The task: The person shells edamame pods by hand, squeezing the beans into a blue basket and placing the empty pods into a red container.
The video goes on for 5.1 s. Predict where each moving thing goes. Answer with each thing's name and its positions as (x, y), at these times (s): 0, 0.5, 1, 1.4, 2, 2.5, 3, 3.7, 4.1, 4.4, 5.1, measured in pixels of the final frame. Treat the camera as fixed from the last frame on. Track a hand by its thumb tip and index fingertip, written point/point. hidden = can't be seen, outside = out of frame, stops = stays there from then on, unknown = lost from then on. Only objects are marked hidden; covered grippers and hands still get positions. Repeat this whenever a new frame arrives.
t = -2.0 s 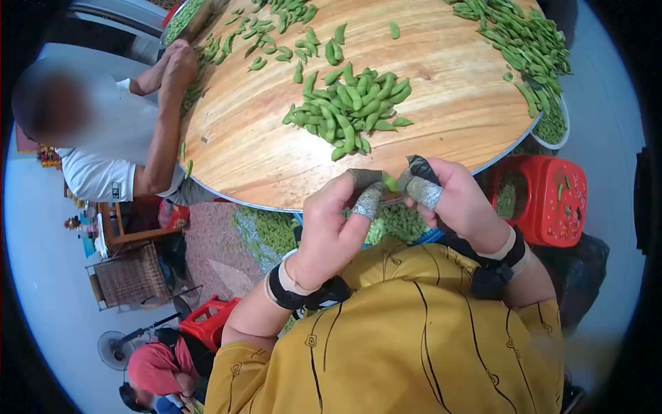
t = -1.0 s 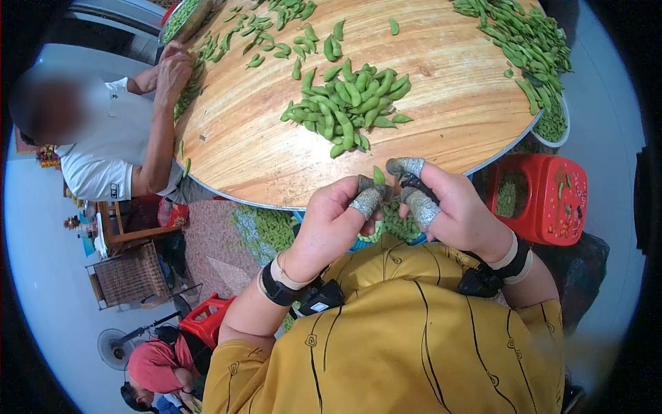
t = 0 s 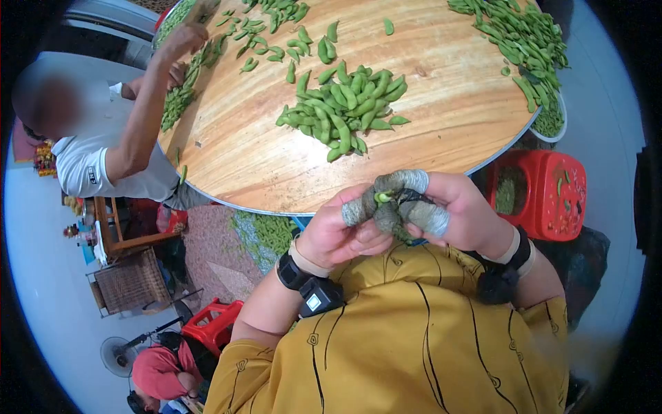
green edamame pod: (384, 197) (384, 210) (380, 232) hidden hidden hidden hidden hidden hidden hidden hidden
green edamame pod: hidden hidden hidden hidden (352, 173) (353, 171) (374, 181) (376, 190) (376, 201) (375, 221) (381, 231)
left hand: (361, 197)/(392, 198) (359, 208)/(385, 212) (367, 233)/(379, 242) (311, 213)/(303, 199) (333, 184)/(340, 163) (365, 191)/(377, 183) (358, 211)/(374, 192) (357, 214)/(359, 199) (369, 220)/(369, 216) (358, 222)/(376, 228) (363, 249)/(383, 242)
right hand: (401, 211)/(377, 188) (394, 217)/(387, 196) (388, 245)/(388, 226) (393, 247)/(384, 233) (400, 196)/(393, 165) (394, 206)/(384, 183) (400, 205)/(375, 176) (398, 209)/(369, 190) (405, 215)/(375, 194) (403, 225)/(380, 209) (389, 235)/(389, 210)

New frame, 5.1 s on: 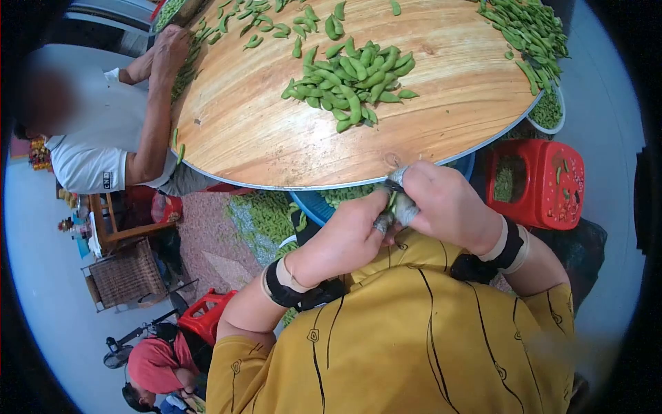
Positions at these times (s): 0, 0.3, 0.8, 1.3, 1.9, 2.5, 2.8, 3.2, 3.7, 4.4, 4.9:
green edamame pod: (392, 204) (370, 199) (382, 188) (311, 230) hidden hidden hidden hidden hidden hidden hidden
green edamame pod: hidden hidden hidden hidden hidden (392, 155) (391, 158) (397, 168) (394, 181) (377, 199) (391, 216)
left hand: (373, 223)/(393, 216) (354, 225)/(378, 210) (363, 224)/(377, 205) (302, 242)/(310, 226) (336, 111)/(346, 92) (388, 180)/(398, 172) (379, 180)/(386, 164) (386, 189)/(394, 183) (380, 189)/(393, 192) (356, 222)/(365, 220) (389, 245)/(382, 239)
right hand: (400, 208)/(400, 181) (400, 205)/(409, 189) (394, 220)/(398, 200) (399, 215)/(401, 204) (417, 207)/(424, 196) (423, 177)/(398, 148) (420, 180)/(392, 153) (419, 179)/(390, 160) (420, 192)/(396, 176) (418, 211)/(424, 200) (412, 228)/(400, 203)

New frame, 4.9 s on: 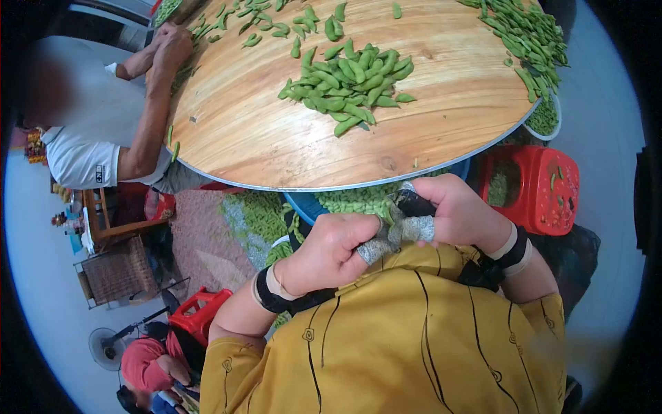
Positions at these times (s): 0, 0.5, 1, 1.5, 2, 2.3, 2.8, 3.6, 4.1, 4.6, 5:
small green edamame pod: (404, 98) (404, 98) (404, 98) (407, 101) (383, 159) (390, 159) (389, 177) hidden hidden hidden hidden
left hand: (383, 249)/(375, 243) (372, 235)/(376, 226) (277, 251)/(273, 242) (364, 212)/(368, 185) (372, 172)/(384, 169) (379, 174)/(392, 172) (372, 181)/(387, 180) (333, 243)/(323, 238) (316, 119)/(322, 105) (370, 166)/(374, 149) (369, 178)/(382, 166)
right hand: (406, 232)/(394, 208) (397, 227)/(402, 206) (419, 181)/(423, 168) (413, 121)/(413, 105) (415, 173)/(399, 157) (416, 182)/(391, 158) (404, 196)/(380, 167) (397, 222)/(401, 207) (408, 211)/(409, 197) (408, 187)/(394, 154) (411, 189)/(383, 151)

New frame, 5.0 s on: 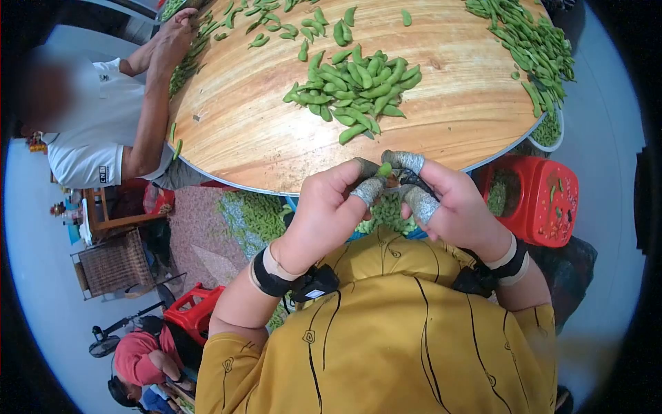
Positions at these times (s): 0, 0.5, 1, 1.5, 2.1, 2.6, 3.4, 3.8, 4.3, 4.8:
green edamame pod: (384, 171) (389, 176) (398, 183) (389, 182) (397, 211) (382, 215) hidden hidden hidden hidden
green edamame pod: (352, 132) (352, 132) (352, 132) (352, 132) (352, 132) (352, 132) (352, 132) (358, 144) (395, 174) (393, 178)
left hand: (372, 189)/(385, 177) (369, 193)/(381, 178) (390, 194)/(397, 197) (377, 198)/(377, 190) (381, 225)/(396, 223) (366, 219)/(366, 215) (346, 162)/(333, 152) (337, 160)/(346, 144) (388, 200)/(395, 188) (369, 197)/(378, 181)
right hand: (413, 201)/(387, 162) (425, 207)/(391, 172) (417, 199)/(394, 181) (424, 207)/(391, 183) (410, 210)/(415, 193) (404, 218)/(412, 206) (394, 227)/(396, 214) (406, 206)/(399, 184) (417, 194)/(400, 170) (414, 197)/(389, 171)

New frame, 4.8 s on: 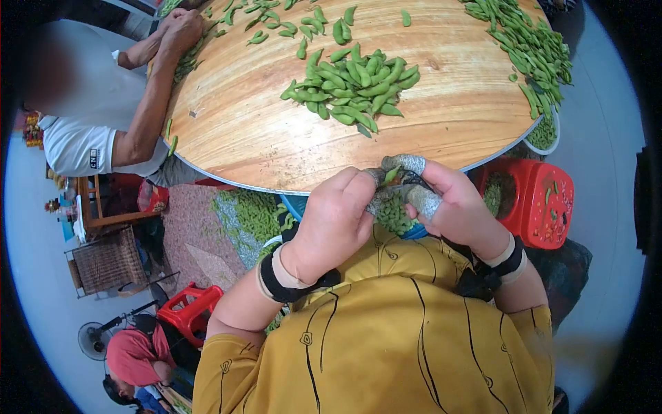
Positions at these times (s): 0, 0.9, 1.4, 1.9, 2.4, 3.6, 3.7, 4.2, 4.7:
green edamame pod: (390, 176) (382, 184) (384, 200) (382, 199) hidden hidden hidden hidden hidden
left hand: (365, 195)/(375, 179) (369, 198)/(373, 192) (372, 211)/(388, 206) (353, 231)/(375, 198) (287, 241)/(294, 235) (358, 172)/(362, 157) (359, 179)/(369, 183) (364, 184)/(375, 173) (369, 198)/(373, 198)
right hand: (412, 195)/(387, 169) (404, 204)/(379, 180) (402, 206)/(394, 193) (407, 198)/(406, 183) (391, 212)/(385, 196) (391, 180)/(384, 165) (392, 186)/(384, 168) (394, 201)/(380, 167) (398, 193)/(373, 178)

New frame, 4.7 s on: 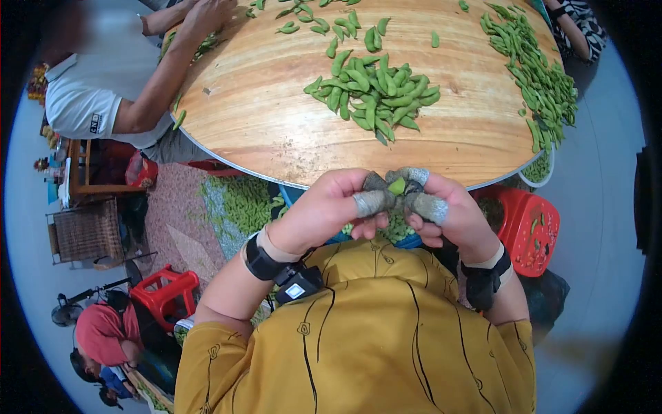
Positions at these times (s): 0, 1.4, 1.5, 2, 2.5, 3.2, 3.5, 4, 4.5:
green edamame pod: (396, 186) (385, 208) (391, 219) hidden hidden hidden hidden hidden hidden
left hand: (383, 202)/(386, 203) (369, 230)/(388, 169) (374, 238)/(391, 172) (289, 238)/(299, 226) (365, 116)/(353, 108) (389, 187)/(399, 179) (382, 194)/(385, 185) (379, 199)/(381, 187) (372, 200)/(373, 190)
right hand: (412, 202)/(389, 184) (399, 221)/(401, 207) (398, 228)/(394, 211) (387, 233)/(393, 219) (407, 230)/(417, 220) (420, 199)/(405, 162) (416, 200)/(399, 172) (412, 200)/(393, 181) (410, 205)/(389, 183)

